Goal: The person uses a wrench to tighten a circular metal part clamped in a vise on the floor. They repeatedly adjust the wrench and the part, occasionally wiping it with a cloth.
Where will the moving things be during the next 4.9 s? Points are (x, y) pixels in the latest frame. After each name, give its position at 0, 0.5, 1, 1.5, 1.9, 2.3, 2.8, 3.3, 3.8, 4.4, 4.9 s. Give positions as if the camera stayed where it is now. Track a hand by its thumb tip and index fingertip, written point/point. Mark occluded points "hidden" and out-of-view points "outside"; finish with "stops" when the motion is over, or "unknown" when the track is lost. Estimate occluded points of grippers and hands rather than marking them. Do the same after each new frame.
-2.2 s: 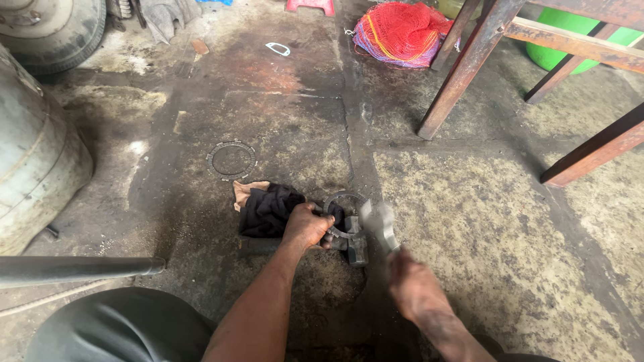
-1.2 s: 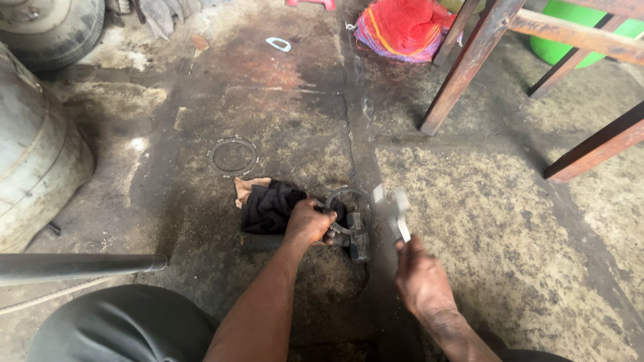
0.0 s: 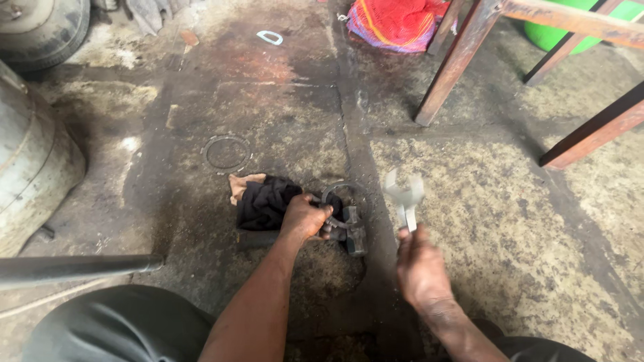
large silver open-ended wrench: (410, 223) (385, 242) (405, 222) (395, 225) (387, 228) (382, 242) (401, 226) (408, 222) (387, 237) (392, 228) (384, 242)
left hand: (331, 208)/(328, 208) (331, 206)/(327, 203) (332, 206)/(327, 204) (332, 206)/(327, 206) (331, 207)/(328, 207) (331, 206)/(327, 205) (333, 210)/(326, 207) (333, 205)/(330, 206) (328, 206)/(314, 198) (334, 207)/(329, 205) (332, 208)/(322, 203)
right hand: (412, 254)/(419, 234) (387, 260)/(397, 251) (412, 239)/(408, 234) (406, 253)/(403, 242) (395, 255)/(404, 251) (395, 267)/(403, 252) (414, 245)/(407, 224) (409, 245)/(413, 239) (400, 252)/(413, 243) (403, 254)/(403, 244) (404, 261)/(400, 243)

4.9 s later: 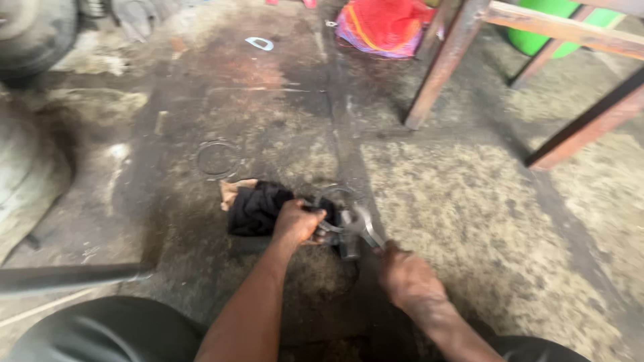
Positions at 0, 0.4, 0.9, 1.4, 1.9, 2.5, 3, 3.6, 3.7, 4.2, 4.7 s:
large silver open-ended wrench: (376, 242) (388, 222) (379, 227) (376, 234) (391, 216) (387, 227) (369, 247) (382, 239) (386, 229) (378, 243) (375, 240)
left hand: (324, 210)/(314, 205) (324, 207)/(320, 207) (325, 207)/(321, 207) (324, 210)/(317, 209) (327, 209)/(324, 212) (331, 206)/(328, 210) (329, 205)/(325, 207) (327, 205)/(324, 207) (326, 206)/(321, 208) (338, 202)/(316, 194) (333, 212)/(329, 197)
right hand: (397, 260)/(393, 243) (402, 242)/(401, 227) (399, 249)/(397, 239) (389, 249)/(392, 232) (399, 238)/(404, 242) (399, 259)/(391, 232) (384, 261)/(380, 246) (393, 256)/(399, 250) (408, 248)/(395, 227) (381, 255)/(391, 260) (395, 255)/(387, 234)

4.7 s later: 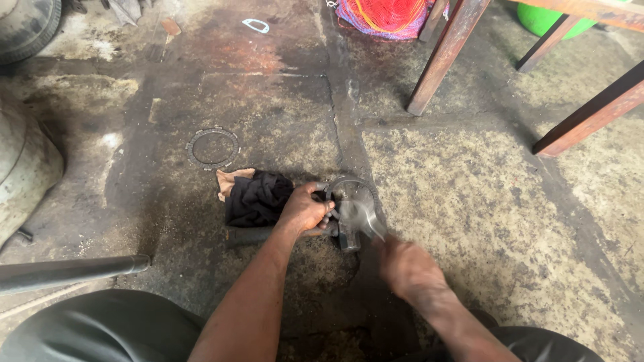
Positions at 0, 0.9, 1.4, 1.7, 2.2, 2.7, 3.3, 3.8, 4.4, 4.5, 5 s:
large silver open-ended wrench: (376, 232) (391, 214) (392, 220) (383, 235) (410, 201) (381, 221) (404, 209) (376, 236) (404, 214) (377, 237) (393, 223)
left hand: (334, 204)/(329, 188) (334, 202)/(331, 201) (334, 198)/(330, 188) (333, 196)/(324, 188) (331, 204)/(330, 205) (335, 203)/(331, 209) (332, 206)/(329, 211) (337, 201)/(334, 207) (335, 206)/(331, 211) (336, 204)/(332, 207) (336, 208)/(330, 214)
right hand: (396, 248)/(389, 227) (394, 227)/(400, 231) (408, 240)/(397, 220) (406, 250)/(389, 236) (416, 234)/(415, 223) (399, 241)/(398, 234) (404, 237)/(409, 228) (396, 252)/(395, 233) (406, 232)/(407, 224) (394, 252)/(403, 232) (404, 243)/(411, 238)

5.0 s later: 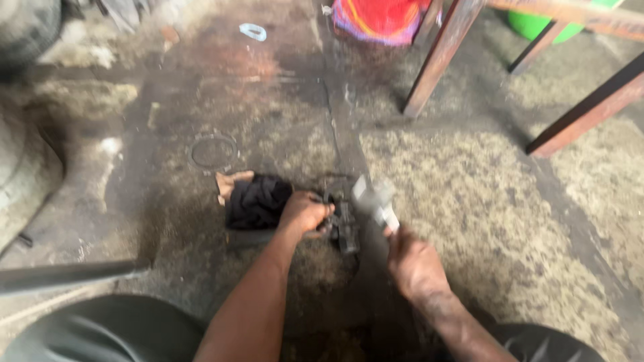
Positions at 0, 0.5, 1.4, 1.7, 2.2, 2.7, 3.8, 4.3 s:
large silver open-ended wrench: (389, 221) (404, 217) (370, 231) (370, 236) (388, 218) (376, 229) (392, 216) (373, 238)
right hand: (401, 240)/(408, 235) (402, 232)/(399, 226) (391, 254)/(382, 234) (385, 257)/(387, 238) (400, 235)/(394, 219) (394, 246)/(387, 232) (399, 241)/(406, 234) (383, 246)/(380, 228)

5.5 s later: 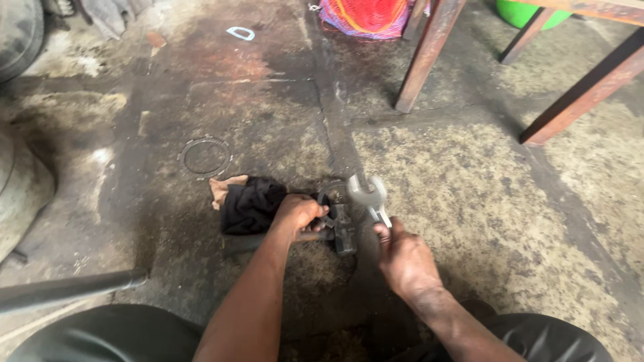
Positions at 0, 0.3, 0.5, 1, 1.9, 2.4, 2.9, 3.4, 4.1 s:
large silver open-ended wrench: (382, 218) (373, 222) (363, 239) (378, 310) (375, 285) (375, 285) (375, 285) (375, 285) (366, 287)
toothed metal clutch plate ring: (341, 202) (339, 202) (336, 203) (346, 184) (392, 173) (373, 195) (373, 191) (361, 204) (353, 217)
left hand: (323, 210)/(325, 212) (320, 212)/(322, 213) (321, 211)/(323, 213) (329, 197)/(325, 202) (373, 190)/(368, 192) (363, 175)/(365, 162) (363, 181)/(367, 177) (344, 198)/(342, 197) (338, 209)/(332, 196)
right hand: (384, 234)/(393, 228) (378, 239)/(385, 242) (383, 254)/(377, 235) (369, 314)/(375, 314) (437, 191)/(429, 196) (407, 218)/(409, 208) (404, 214)/(402, 206) (388, 270)/(387, 249) (391, 284)/(373, 267)

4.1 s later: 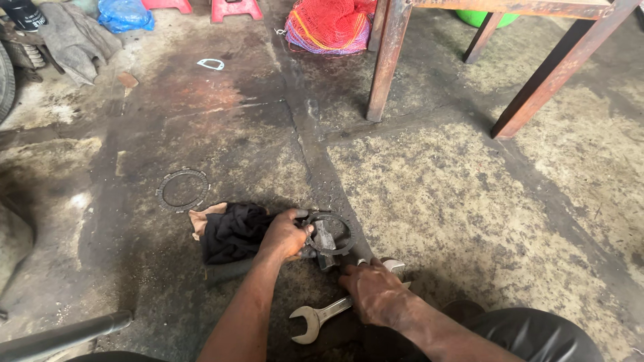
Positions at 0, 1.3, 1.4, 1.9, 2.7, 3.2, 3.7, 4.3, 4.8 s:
large silver open-ended wrench: (346, 303) (353, 295) (357, 296) (378, 243) (354, 249) (370, 242) (345, 246) (360, 221) (340, 234)
toothed metal clutch plate ring: (329, 233) (328, 236) (325, 237) (321, 223) (303, 220) stops
left hand: (313, 227)/(306, 214) (315, 231)/(310, 225) (314, 231)/(309, 226) (304, 223)/(301, 223) (297, 231)/(295, 231) (297, 227)/(293, 232) (297, 228)/(293, 232) (295, 231)/(289, 232) (294, 229)/(276, 221)
right hand: (372, 296)/(353, 281) (368, 304)/(348, 286) (371, 307)/(351, 290) (387, 250)/(375, 236) (367, 265)/(363, 258) (366, 238)/(363, 236) (358, 254)/(351, 234) (352, 245)/(349, 236) (356, 261)/(351, 240)

